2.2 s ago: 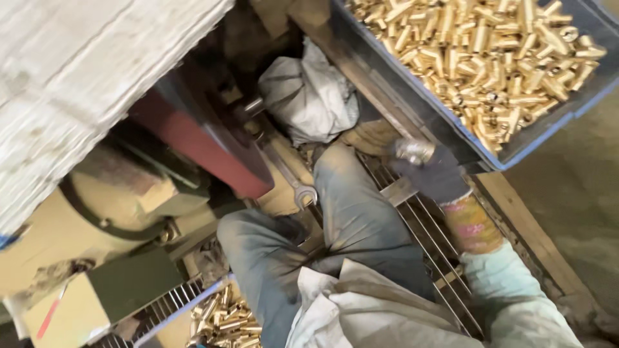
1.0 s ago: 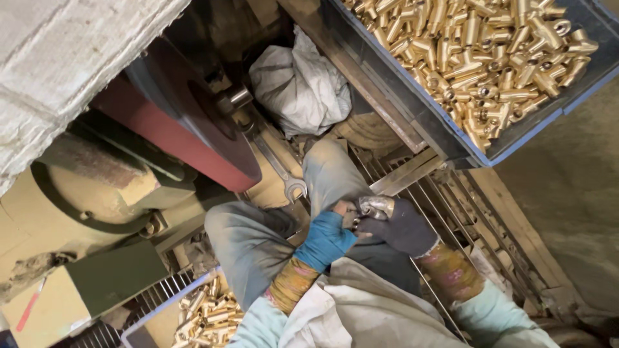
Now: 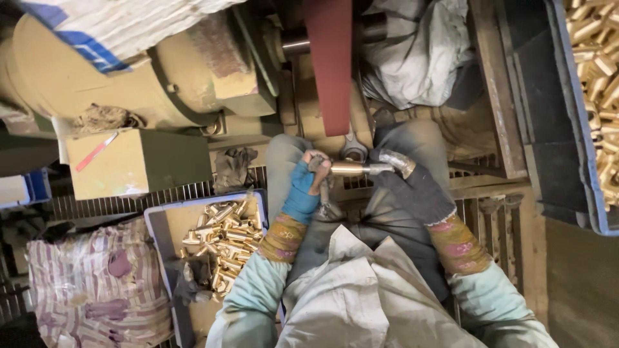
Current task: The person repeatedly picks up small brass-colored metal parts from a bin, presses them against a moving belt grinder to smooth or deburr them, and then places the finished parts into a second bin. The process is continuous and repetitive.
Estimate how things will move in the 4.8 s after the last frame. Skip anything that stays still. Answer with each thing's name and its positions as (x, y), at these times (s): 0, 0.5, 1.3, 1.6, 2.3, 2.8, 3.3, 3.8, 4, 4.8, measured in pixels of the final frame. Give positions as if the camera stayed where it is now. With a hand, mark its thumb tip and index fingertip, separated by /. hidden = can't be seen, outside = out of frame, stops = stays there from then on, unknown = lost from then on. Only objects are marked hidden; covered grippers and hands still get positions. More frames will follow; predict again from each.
brass tee fitting: (346, 168) (341, 141) (341, 143) (340, 142) (334, 144) (334, 143) (330, 143) (329, 164) (335, 183) (333, 146)
short steel holding rod: (379, 168) (366, 135) (360, 137) (361, 138) (350, 138) (360, 137) (346, 137) (359, 172) (360, 203) (361, 138)
small frayed gray rag: (321, 179) (319, 158) (322, 161) (320, 158) (315, 159) (314, 160) (313, 160) (306, 165) (315, 175) (312, 162)
left hand: (327, 162)/(326, 160) (317, 133)/(318, 139) (319, 134)/(319, 139) (317, 132)/(318, 136) (311, 134)/(311, 139) (311, 136)/(313, 141) (308, 137)/(309, 142) (312, 155)/(309, 148) (318, 169)/(314, 156) (316, 148)/(315, 145)
right hand: (383, 177)/(375, 158) (366, 139)/(361, 134) (367, 125)/(364, 138) (365, 129)/(360, 140) (355, 129)/(353, 136) (358, 140)/(354, 133) (349, 130)/(349, 134) (357, 181)/(353, 166) (356, 225)/(362, 205) (358, 140)/(355, 130)

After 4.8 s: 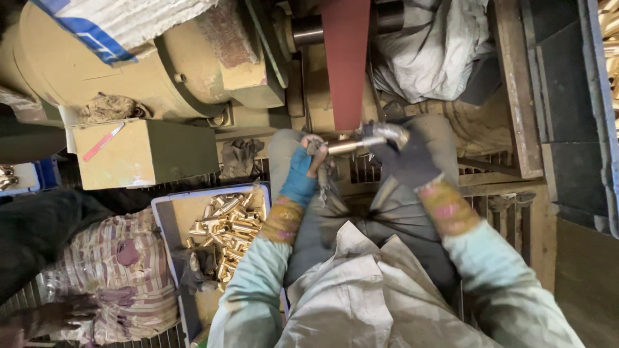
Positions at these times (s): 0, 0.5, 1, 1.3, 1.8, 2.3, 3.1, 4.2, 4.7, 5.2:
brass tee fitting: (342, 147) (339, 143) (342, 159) (339, 137) (328, 132) (331, 190) (350, 137) (349, 139) (350, 136) (352, 135)
short steel holding rod: (372, 141) (360, 136) (355, 182) (341, 148) (331, 149) (341, 230) (379, 137) (377, 134) (381, 134) (373, 133)
small frayed gray rag: (320, 162) (319, 160) (329, 165) (332, 148) (321, 132) (318, 178) (331, 157) stops
left hand: (325, 148)/(324, 145) (317, 138)/(320, 138) (330, 141)/(334, 142) (332, 120)/(337, 133) (319, 112)/(328, 117) (316, 161)/(324, 153) (332, 129)/(333, 132) (325, 129)/(329, 133) (326, 129)/(330, 129) (326, 124)/(330, 128)
right hand: (369, 143)/(367, 132) (366, 124)/(366, 130) (351, 197)/(351, 195) (331, 155)/(332, 162) (321, 161)/(328, 165) (326, 254)/(329, 214) (380, 140)/(374, 130) (372, 138)/(368, 133) (371, 141)/(368, 134) (378, 122)/(372, 132)

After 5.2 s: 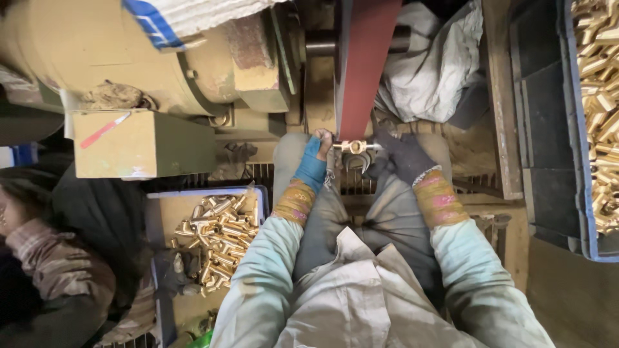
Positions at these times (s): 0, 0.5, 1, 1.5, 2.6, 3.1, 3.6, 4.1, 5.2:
brass tee fitting: (354, 146) (340, 190) hidden hidden hidden hidden hidden hidden hidden
brass tee fitting: hidden hidden hidden hidden outside (374, 203) (361, 209) (351, 164) (366, 209)
short steel holding rod: (374, 146) (363, 209) hidden hidden hidden (406, 219) (384, 223) (359, 178) (372, 247)
small frayed gray rag: (330, 162) (317, 183) (188, 223) hidden (276, 156) (347, 202) (334, 202) (342, 178) (350, 202)
left hand: (329, 134)/(332, 138) (328, 172)/(324, 164) (201, 221)/(196, 214) (200, 215)/(199, 221) (285, 157)/(280, 152) (354, 187)/(355, 186) (347, 194)/(345, 193) (343, 141)/(347, 152) (359, 181)/(367, 178)
right hand: (381, 135)/(374, 145) (357, 227)/(355, 208) (363, 210)/(358, 196) (396, 200)/(395, 178) outside (389, 224)/(398, 203) (370, 234)/(373, 229) (359, 183)/(351, 189) (362, 270)/(360, 236)

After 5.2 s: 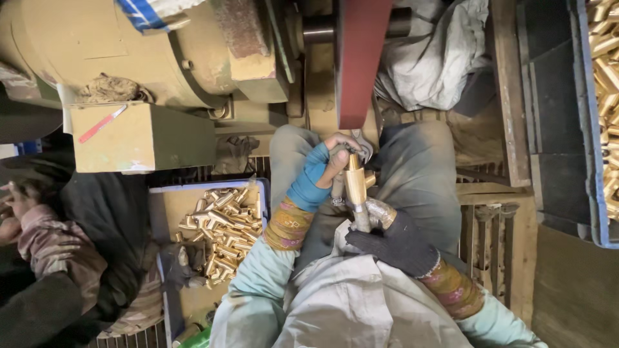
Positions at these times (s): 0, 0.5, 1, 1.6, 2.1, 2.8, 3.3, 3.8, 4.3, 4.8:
brass tee fitting: (356, 181) (357, 164) (354, 133) (353, 137) (352, 132) (351, 136) (344, 132) (342, 134) (347, 156) (341, 130)
short steel holding rod: (362, 218) (389, 174) (383, 130) (373, 132) (382, 129) (370, 129) (374, 127) (361, 129) (361, 176) (358, 185)
small frayed gray rag: (339, 174) (328, 164) (332, 154) (334, 153) (328, 151) (329, 152) (323, 152) (321, 151) (330, 154) (333, 128)
left hand: (347, 152)/(356, 150) (339, 151)/(339, 149) (333, 126)/(331, 130) (331, 125)/(331, 128) (327, 127)/(328, 128) (326, 128)/(327, 132) (324, 127)/(322, 132) (321, 126)/(321, 131) (338, 139)/(337, 135) (336, 114)/(339, 119)
right hand: (352, 241)/(351, 209) (385, 188)/(387, 166) (382, 132)/(377, 128) (382, 124)/(376, 133) (379, 131)/(374, 128) (376, 117)/(373, 126) (368, 133)/(366, 124) (364, 116)/(364, 124) (361, 189)/(355, 182) (337, 137)/(337, 148)

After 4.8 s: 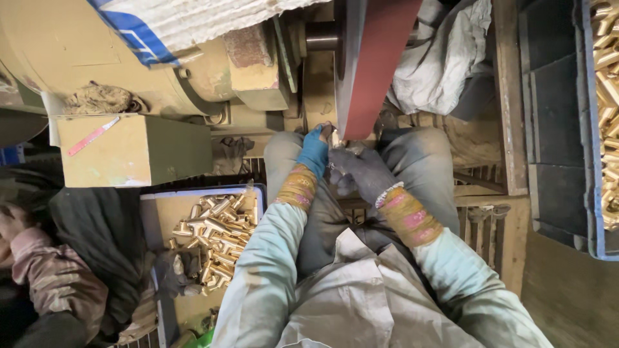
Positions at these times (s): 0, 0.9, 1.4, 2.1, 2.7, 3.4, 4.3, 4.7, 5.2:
brass tee fitting: (337, 140) (345, 190) (354, 166) (355, 144) (349, 144) (309, 184) hidden hidden hidden
short steel holding rod: (356, 204) (352, 227) (384, 179) (375, 141) (378, 142) (346, 193) hidden hidden hidden
small frayed gray rag: (327, 135) (333, 180) (325, 169) (333, 159) (323, 161) (280, 185) (246, 175) (306, 160) (343, 155)
left hand: (330, 121)/(333, 125) (334, 157)/(342, 154) (330, 154)/(330, 149) (331, 130)/(330, 134) (324, 133)/(325, 138) (292, 177)/(290, 170) (246, 165)/(245, 165) (314, 159)/(309, 154) (353, 159)/(350, 150)
right hand: (334, 153)/(334, 163) (343, 253)/(342, 216) (382, 187)/(381, 170) (386, 134)/(381, 144) (375, 146)/(371, 144) (346, 211)/(345, 193) (563, 129)/(578, 121) (608, 31)/outside (610, 110)/(591, 125)

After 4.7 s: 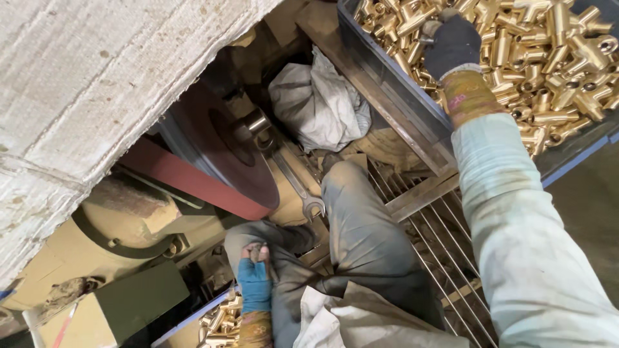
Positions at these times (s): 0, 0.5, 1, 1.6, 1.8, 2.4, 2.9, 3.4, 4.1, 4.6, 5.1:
brass tee fitting: hidden (423, 127) (291, 263) (290, 253) (288, 243) (276, 216) (280, 268) (283, 273) (291, 217) stops
short steel holding rod: hidden hidden (313, 268) (303, 267) (297, 263) (267, 236) (296, 301) (303, 303) (311, 210) (305, 206) (300, 211)
small frayed gray rag: (257, 253) (276, 240) (272, 271) (281, 254) (284, 245) (284, 216) (268, 267) (266, 273) (282, 240) (285, 236) (287, 236)
left hand: (263, 249)/(259, 246) (285, 240)/(282, 232) (275, 258)/(275, 252) (277, 234)/(281, 233) (278, 224)/(287, 226) (273, 196)/(288, 199) (261, 247)/(270, 240) (260, 255)/(272, 245) (273, 219)/(275, 222) (272, 214)/(274, 216) (273, 214)/(273, 216)
right hand: (429, 39)/(439, 19) (442, 114)/(445, 127) (309, 287)/(301, 264) (302, 279)/(299, 269) (297, 279)/(304, 279) (261, 243)/(270, 249) (294, 324)/(290, 292) (300, 329)/(297, 296) (312, 216)/(306, 207) (306, 208)/(300, 204) (304, 203)/(304, 206)

